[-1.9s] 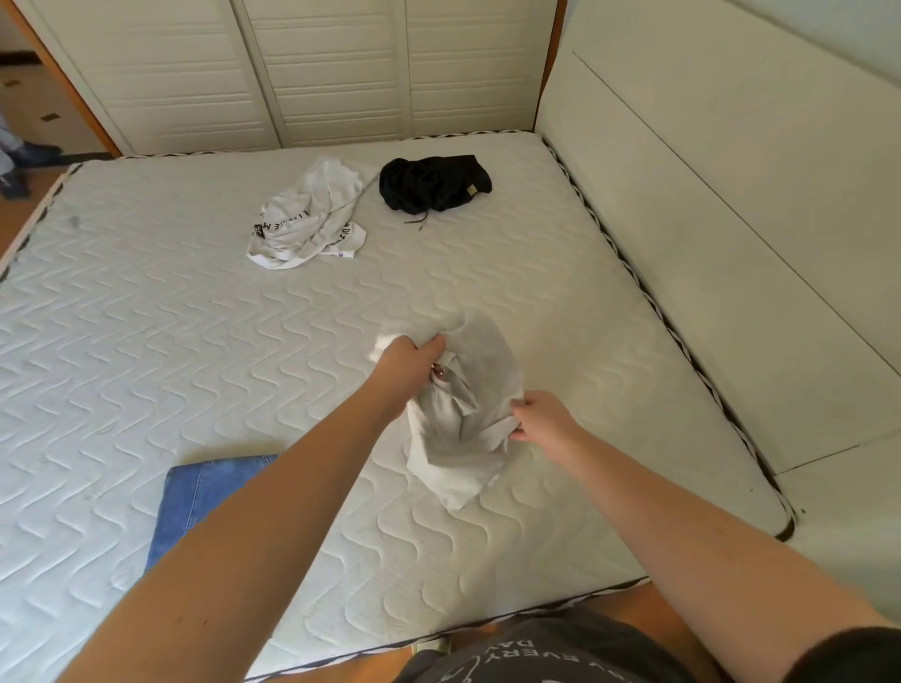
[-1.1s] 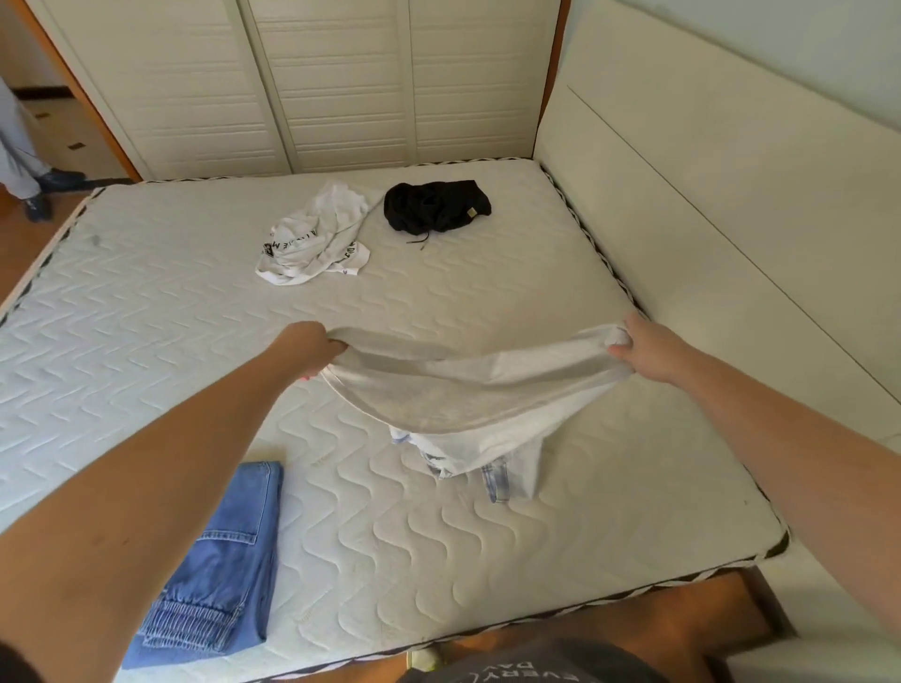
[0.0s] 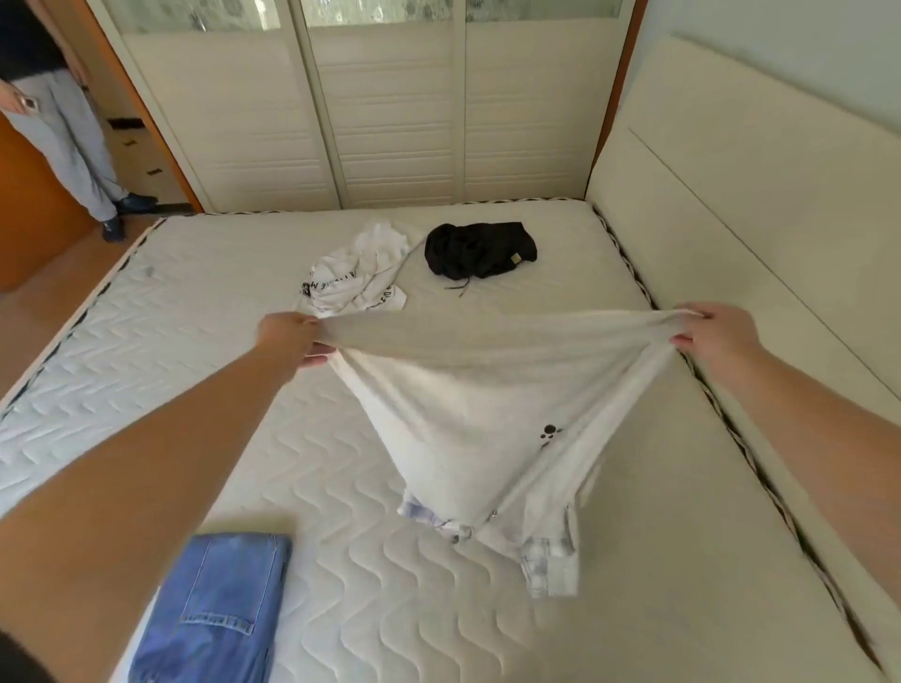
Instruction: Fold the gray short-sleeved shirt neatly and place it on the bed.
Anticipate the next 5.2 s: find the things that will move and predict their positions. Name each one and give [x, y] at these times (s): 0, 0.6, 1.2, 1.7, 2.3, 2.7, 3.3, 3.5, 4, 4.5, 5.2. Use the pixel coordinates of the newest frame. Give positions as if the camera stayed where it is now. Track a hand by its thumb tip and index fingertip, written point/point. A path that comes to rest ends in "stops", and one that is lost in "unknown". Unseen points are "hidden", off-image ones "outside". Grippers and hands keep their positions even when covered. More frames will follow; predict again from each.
gray short-sleeved shirt with plaid collar: [493, 420] [506, 249] [524, 467] [532, 536] [532, 543] [531, 540] [529, 526] [532, 518] [519, 500] [524, 504] [515, 496]
left hand: [314, 332]/[319, 324] [296, 186]/[302, 182] [393, 584]/[388, 578] outside outside [415, 603]/[415, 590] [386, 474]/[378, 465] [396, 460]/[379, 457] [364, 490]/[365, 500] [378, 459]/[371, 443] [377, 460]/[368, 462]
right hand: [680, 329]/[673, 314] [772, 194]/[770, 170] [702, 578]/[704, 572] outside outside [567, 583]/[572, 568] [454, 481]/[454, 461] [445, 463]/[443, 442] [422, 458]/[425, 435] [418, 448]/[417, 424] [421, 445]/[415, 431]

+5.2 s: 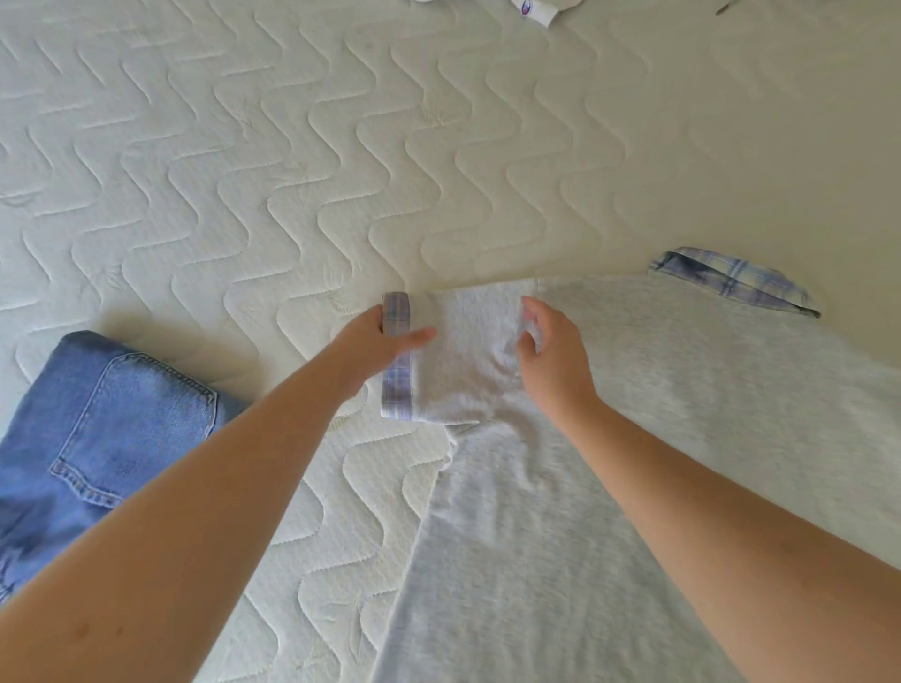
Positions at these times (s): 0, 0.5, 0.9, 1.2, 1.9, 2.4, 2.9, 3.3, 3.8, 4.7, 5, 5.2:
gray short-sleeved shirt with plaid collar: [676, 500] [690, 515] [724, 527] [697, 523] [704, 525] [703, 530] [707, 545] [713, 560] [717, 550] [704, 539] [723, 564] [723, 564]
left hand: [434, 328]/[417, 319] [448, 304]/[441, 330] [706, 429]/[695, 403] [571, 338]/[605, 302] [613, 306]/[594, 281] [588, 344]/[567, 316] [518, 612]/[494, 614] outside outside outside [509, 682]/[478, 638] [521, 596]/[500, 578]
right hand: [529, 331]/[526, 296] [585, 310]/[577, 296] [707, 330]/[650, 345] [655, 423]/[681, 422] [730, 384]/[734, 365] [578, 516]/[588, 545] [582, 539]/[585, 561] [522, 636]/[519, 620] outside outside [601, 682]/[613, 668] [596, 603]/[603, 605]

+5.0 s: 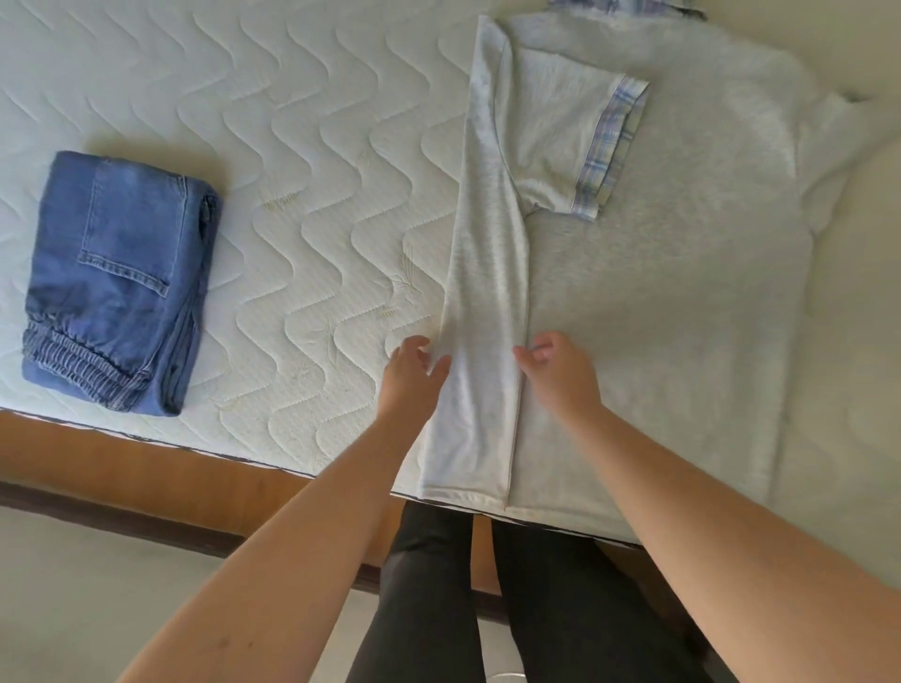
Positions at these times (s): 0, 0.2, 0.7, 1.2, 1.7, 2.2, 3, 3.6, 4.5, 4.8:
gray short-sleeved shirt with plaid collar: [619, 256] [620, 257] [623, 265] [626, 242] [627, 247] [620, 257] [644, 219] [651, 208] [598, 229] [590, 235]
left hand: [447, 356]/[426, 341] [453, 301]/[439, 298] [453, 158]/[451, 143] [487, 42]/[491, 35] [578, 53]/[588, 24] [708, 189]/[743, 124] [716, 35]/[726, 97] [751, 53]/[781, 41] [759, 80]/[722, 80] [734, 91]/[731, 82]
right hand: [518, 347]/[533, 347] [513, 298]/[523, 305] [585, 183]/[613, 181] [611, 125]/[621, 133] [712, 127]/[725, 121] [851, 151]/[889, 163] [786, 119]/[788, 109] [853, 128]/[861, 129] [639, 213]/[665, 184] [649, 209]/[652, 206]

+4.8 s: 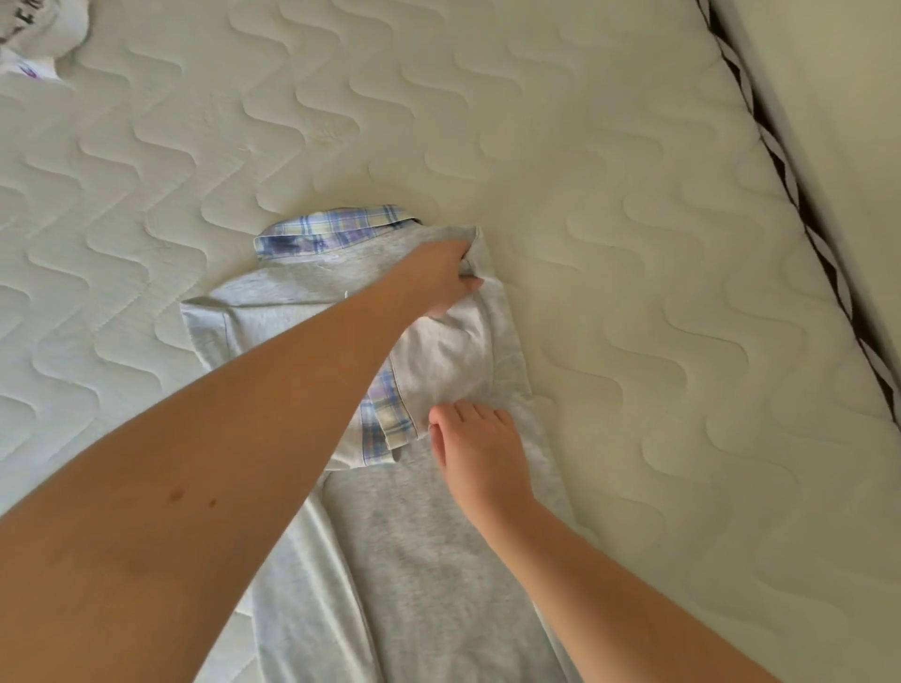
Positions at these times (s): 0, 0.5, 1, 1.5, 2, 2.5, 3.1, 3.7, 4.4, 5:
gray short-sleeved shirt with plaid collar: [401, 472] [385, 472] [380, 470] [390, 472] [397, 470] [402, 494] [405, 484] [404, 493] [403, 487] [396, 482]
left hand: [476, 277]/[473, 262] [446, 305]/[414, 302] [424, 293]/[385, 296] [476, 243]/[467, 256] [484, 286]/[474, 245] [473, 398]/[465, 422] [521, 551]/[530, 540] outside/[575, 667] outside outside
right hand: [445, 429]/[445, 430] [412, 453]/[405, 424] [393, 427]/[386, 412] [497, 494]/[489, 422] [512, 420]/[540, 424] [524, 435]/[540, 427] outside outside outside outside

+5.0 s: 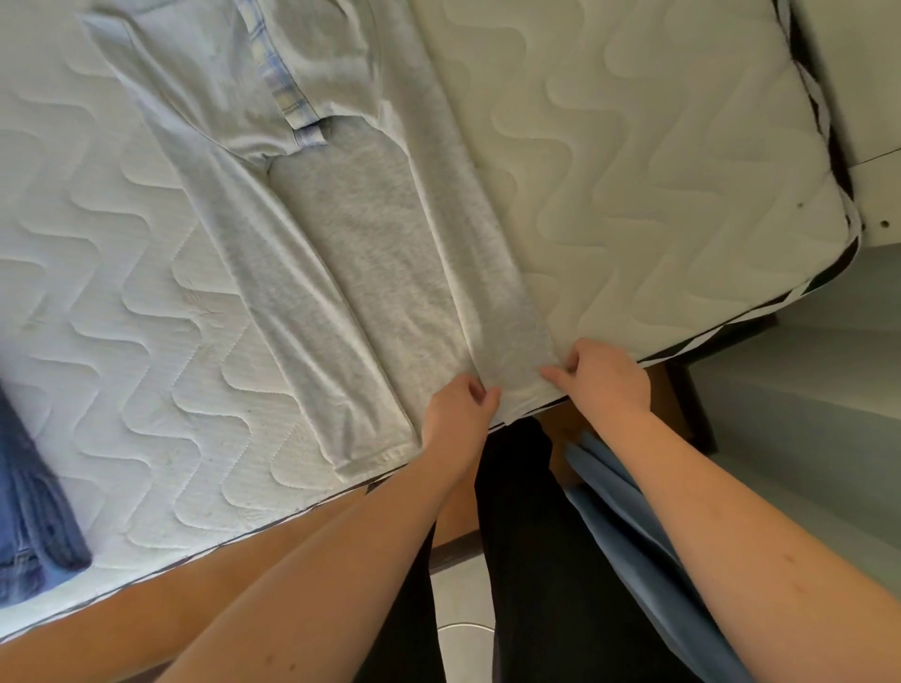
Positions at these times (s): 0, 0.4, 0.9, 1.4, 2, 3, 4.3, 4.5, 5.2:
gray short-sleeved shirt with plaid collar: [338, 180] [344, 178] [344, 176] [343, 179] [341, 177] [332, 179] [334, 184] [332, 186] [323, 195]
left hand: [494, 384]/[484, 396] [474, 239]/[450, 240] [430, 219]/[411, 219] [365, 157]/[376, 157] [396, 128]/[389, 141] [418, 203]/[409, 203] [420, 389]/[425, 402] [335, 418]/[310, 424] [340, 470]/[324, 460]
right hand: [542, 362]/[572, 370] [524, 292]/[538, 275] [497, 256]/[511, 256] [490, 199]/[493, 178] [450, 157]/[461, 141] [455, 195]/[482, 207] [526, 382]/[540, 367] [525, 387]/[530, 372] [524, 397]/[555, 379]

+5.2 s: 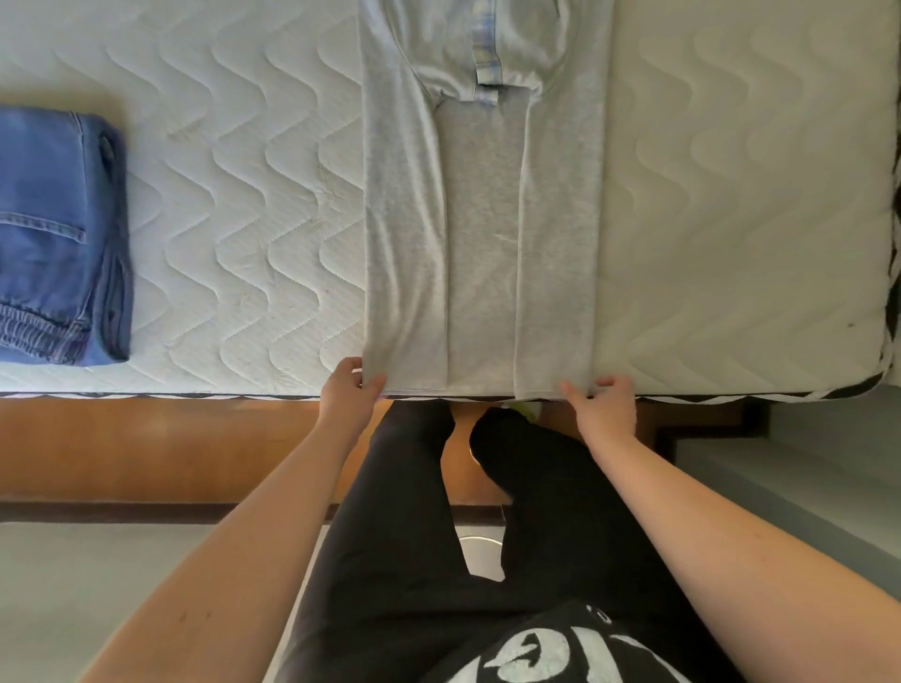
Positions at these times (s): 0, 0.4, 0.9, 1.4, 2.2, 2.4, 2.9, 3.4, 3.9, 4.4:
left hand: [381, 374]/[368, 362] [421, 370]/[416, 351] [415, 390]/[428, 374] [504, 338]/[498, 317] [525, 236]/[512, 229] [539, 193]/[534, 192] [527, 131]/[516, 134] [487, 168]/[481, 162] [392, 333]/[355, 335] [383, 376]/[374, 387]
right hand: [562, 381]/[592, 379] [512, 365]/[523, 364] [495, 366]/[509, 364] [564, 339]/[585, 333] [581, 265]/[592, 269] [580, 225]/[585, 239] [585, 155]/[594, 156] [567, 207]/[585, 216] [549, 339]/[560, 345] [578, 377]/[581, 371]

